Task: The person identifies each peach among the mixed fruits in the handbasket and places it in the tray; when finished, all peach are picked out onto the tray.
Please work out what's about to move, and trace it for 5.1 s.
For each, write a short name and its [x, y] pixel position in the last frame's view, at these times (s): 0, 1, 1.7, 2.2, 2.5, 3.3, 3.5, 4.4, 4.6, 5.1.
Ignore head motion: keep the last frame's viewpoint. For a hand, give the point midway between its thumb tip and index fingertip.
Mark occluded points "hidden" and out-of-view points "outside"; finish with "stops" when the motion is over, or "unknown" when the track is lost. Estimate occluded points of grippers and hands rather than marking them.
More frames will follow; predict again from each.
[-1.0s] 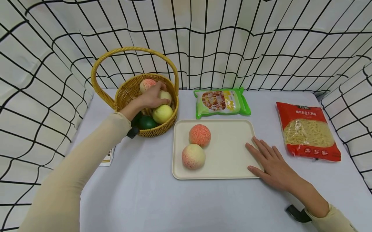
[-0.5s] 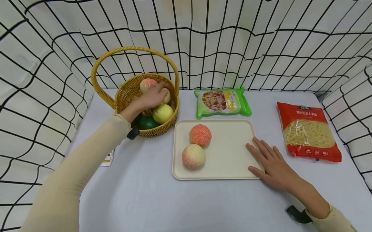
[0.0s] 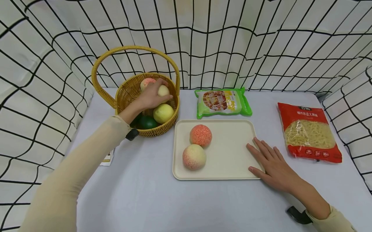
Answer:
pale yellow peach: [162, 92] [162, 91] [171, 96] [186, 107] [194, 112] [211, 126] [214, 130] [225, 149] [227, 157] [229, 164]
left hand: [163, 91] [161, 90] [172, 96] [188, 107] [196, 113] [213, 128] [216, 132] [226, 152] [228, 160] [230, 167]

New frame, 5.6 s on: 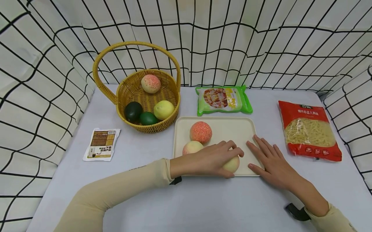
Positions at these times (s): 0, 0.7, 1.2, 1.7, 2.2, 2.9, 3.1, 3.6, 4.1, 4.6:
left hand: [230, 165] [233, 169] [236, 161] [222, 130] [182, 96] [152, 72] [149, 71] [147, 72] [149, 74] [151, 80]

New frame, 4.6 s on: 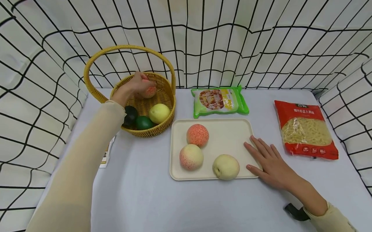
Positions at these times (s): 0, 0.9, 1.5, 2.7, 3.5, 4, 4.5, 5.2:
pink speckled peach: [147, 90] [146, 84] [147, 83] [155, 93] [164, 100] [173, 103] [189, 108] [216, 123]
left hand: [145, 83] [145, 79] [150, 81] [159, 94] [169, 102] [178, 105] [193, 111] [218, 127]

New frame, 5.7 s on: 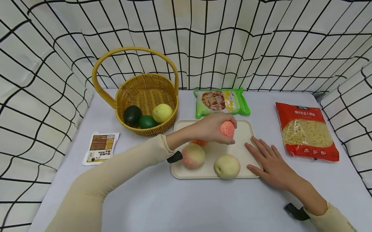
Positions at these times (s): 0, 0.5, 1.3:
pink speckled peach: [226, 130] [228, 135] [225, 138]

